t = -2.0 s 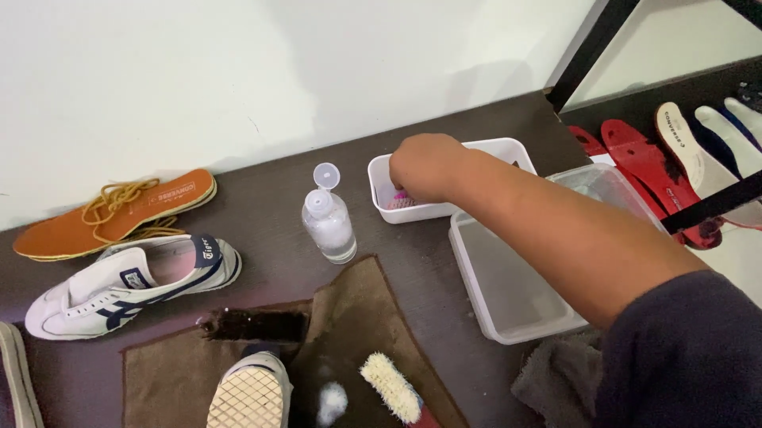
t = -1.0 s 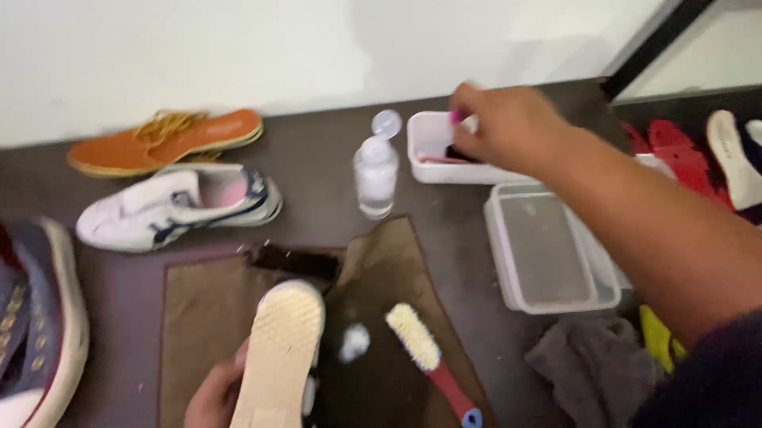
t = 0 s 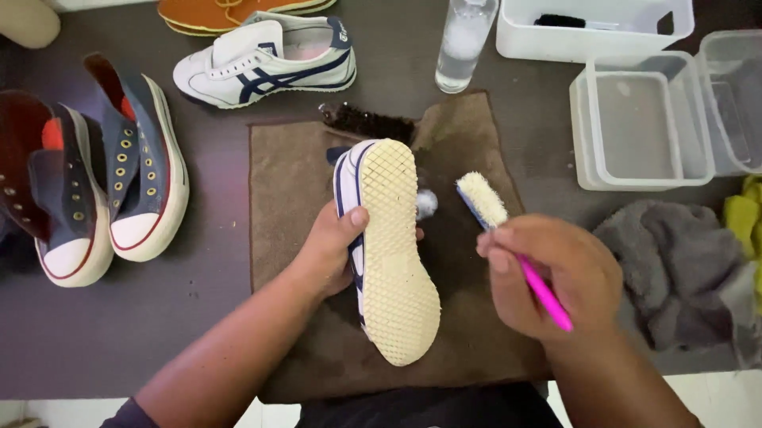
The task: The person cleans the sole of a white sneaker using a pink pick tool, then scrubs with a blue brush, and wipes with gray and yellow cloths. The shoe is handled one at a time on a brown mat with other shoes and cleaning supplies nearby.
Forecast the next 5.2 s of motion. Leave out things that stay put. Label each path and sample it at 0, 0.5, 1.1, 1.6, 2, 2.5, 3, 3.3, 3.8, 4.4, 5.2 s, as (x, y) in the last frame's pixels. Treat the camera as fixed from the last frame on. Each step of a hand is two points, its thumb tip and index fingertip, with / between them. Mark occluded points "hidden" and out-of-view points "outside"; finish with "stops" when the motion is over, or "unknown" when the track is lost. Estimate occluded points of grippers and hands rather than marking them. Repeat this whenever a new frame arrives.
white sneaker with navy stripes and cream sole: (389, 250) (398, 266) (405, 261) stops
pink-handled pick tool: (529, 273) (500, 263) (480, 256) (489, 248) (489, 247) (492, 239) (488, 244) (492, 243) (494, 233) (496, 245) (501, 231)
left hand: (365, 216)/(405, 193) (387, 224)/(414, 209) (396, 231)/(413, 212) (400, 231)/(414, 213) stops
right hand: (502, 249)/(504, 235) (479, 255)/(482, 241) (461, 248)/(463, 232) (469, 237)/(470, 221) (469, 236)/(469, 224) (473, 228)/(479, 215) (469, 232)/(470, 222) (473, 231)/(473, 222) (478, 220)/(479, 213) (476, 233)/(474, 223) (483, 218)/(476, 218)

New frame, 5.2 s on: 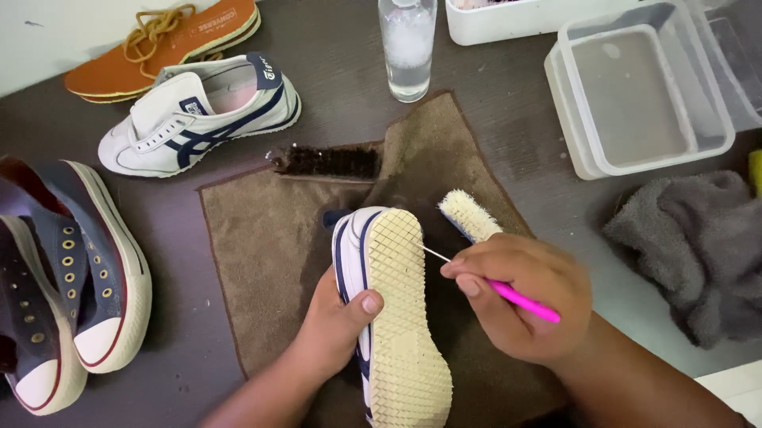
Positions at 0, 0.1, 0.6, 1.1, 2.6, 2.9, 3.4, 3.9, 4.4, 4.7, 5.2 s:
pink-handled pick tool: (489, 283) (488, 281) (488, 278) (495, 260) (496, 266) (505, 319) (500, 318) (498, 318) stops
right hand: (464, 274)/(456, 273) (463, 271)/(454, 271) (463, 267)/(457, 270) (474, 247)/(467, 254) (473, 249)/(468, 257) (478, 311)/(469, 320) (473, 308)/(470, 319) (470, 310)/(470, 318) (473, 320)/(470, 322) stops

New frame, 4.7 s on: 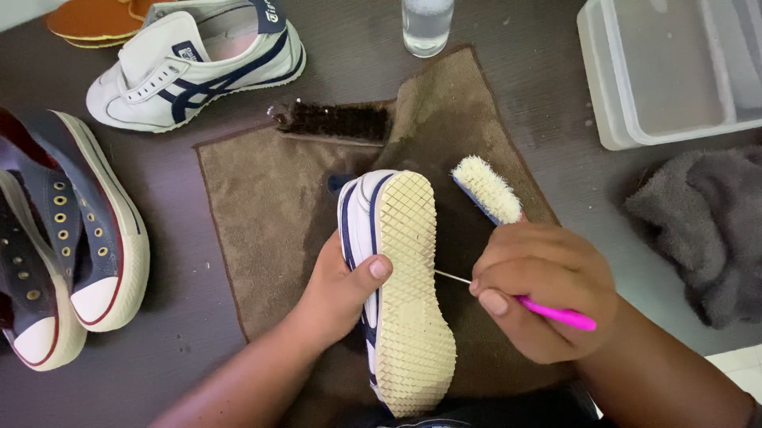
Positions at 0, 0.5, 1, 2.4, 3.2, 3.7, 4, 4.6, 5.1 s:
pink-handled pick tool: (516, 298) (516, 297) (521, 281) (497, 291) (479, 269) (483, 268) (480, 263) (466, 276) (469, 273)
right hand: (490, 291)/(485, 293) (489, 290)/(480, 290) (498, 265)/(489, 271) (466, 285)/(456, 277) (453, 268)/(437, 253) (457, 272)/(441, 252) (457, 269)/(441, 249) (443, 278)/(424, 262) (447, 278)/(427, 257)

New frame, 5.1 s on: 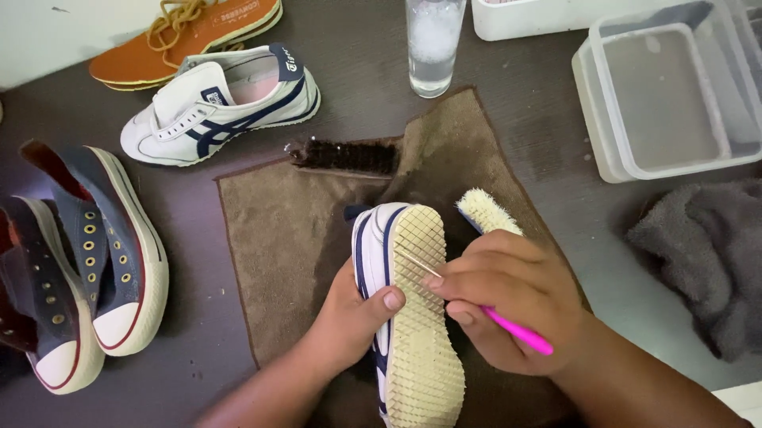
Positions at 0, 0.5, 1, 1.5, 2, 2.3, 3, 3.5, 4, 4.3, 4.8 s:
pink-handled pick tool: (476, 302) (491, 286) (484, 278) (510, 273) (512, 257) (510, 254) (516, 257) (507, 258) (529, 261) (531, 274) (522, 272)
right hand: (455, 307)/(436, 286) (469, 284)/(444, 277) (465, 279)/(441, 269) (493, 272)/(463, 264) (491, 250)/(461, 249) (491, 246)/(458, 250) (494, 247)/(471, 255) (484, 252)/(458, 252) (509, 253)/(486, 258) (512, 263)/(488, 273) (497, 258)/(477, 270)

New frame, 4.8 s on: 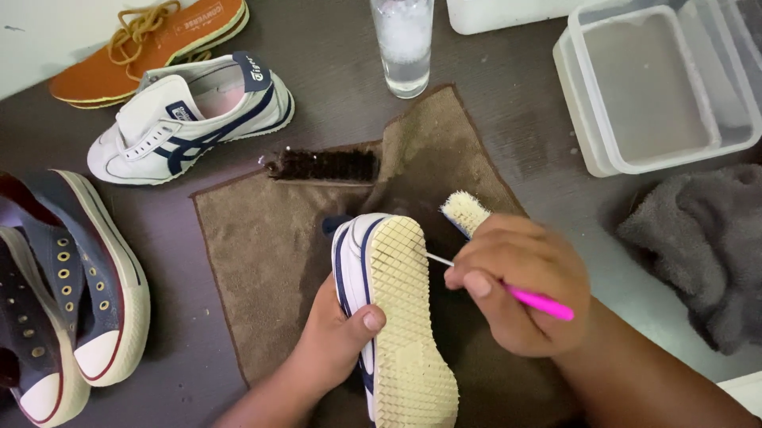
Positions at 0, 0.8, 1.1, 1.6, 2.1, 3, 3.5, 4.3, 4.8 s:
pink-handled pick tool: (500, 287) (493, 284) (503, 280) (496, 280) (506, 278) (509, 266) (493, 287) (505, 285) (492, 286)
right hand: (472, 275)/(455, 284) (467, 272)/(446, 282) (479, 270)/(451, 283) (469, 269)/(449, 277) (484, 268)/(461, 275) (502, 275)/(467, 252) (478, 289)/(445, 273) (495, 290)/(457, 275) (477, 294)/(443, 270)

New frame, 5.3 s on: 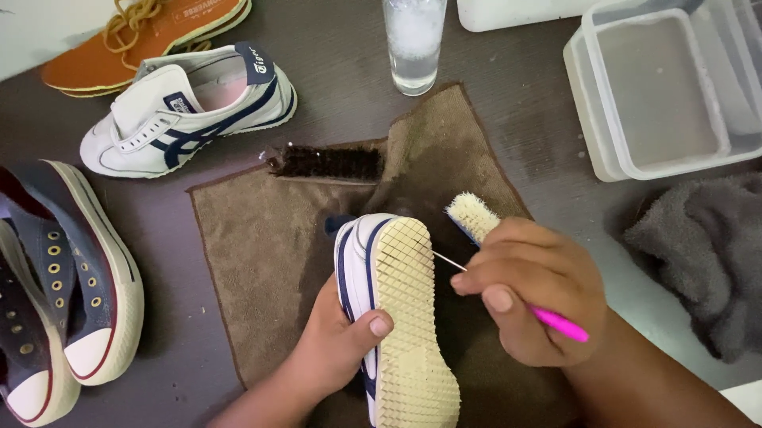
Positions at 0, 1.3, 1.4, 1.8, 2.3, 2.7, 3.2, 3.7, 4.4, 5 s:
white sneaker with navy stripes and cream sole: (400, 328) (401, 329) (401, 329) (400, 330) (401, 329) (400, 330) (401, 330) (400, 330) (386, 341) (394, 351)
pink-handled pick tool: (512, 297) (517, 269) (515, 271) (519, 271) (511, 281) (521, 286) (511, 284) (521, 280) (439, 281) (439, 281)
blue and red scrub brush with white bristles: (474, 218) (474, 218) (474, 218) (474, 218) (474, 218) (474, 218) (474, 218) (474, 218) (495, 251) (443, 308)
left hand: (387, 318)/(398, 260) (390, 319)/(397, 259) (391, 318)/(398, 261) (393, 320)/(400, 262) (392, 320)/(396, 261) (392, 321)/(396, 260) (389, 320)/(395, 264) (391, 321)/(400, 263) (363, 313)/(385, 270) (381, 322)/(385, 262)
right hand: (495, 287)/(465, 282) (502, 259)/(467, 262) (502, 263)/(464, 267) (503, 261)/(467, 264) (495, 274)/(457, 273) (504, 282)/(466, 284) (492, 279)/(462, 278) (510, 275)/(479, 272) (489, 283)/(518, 254) (477, 325)/(454, 259)

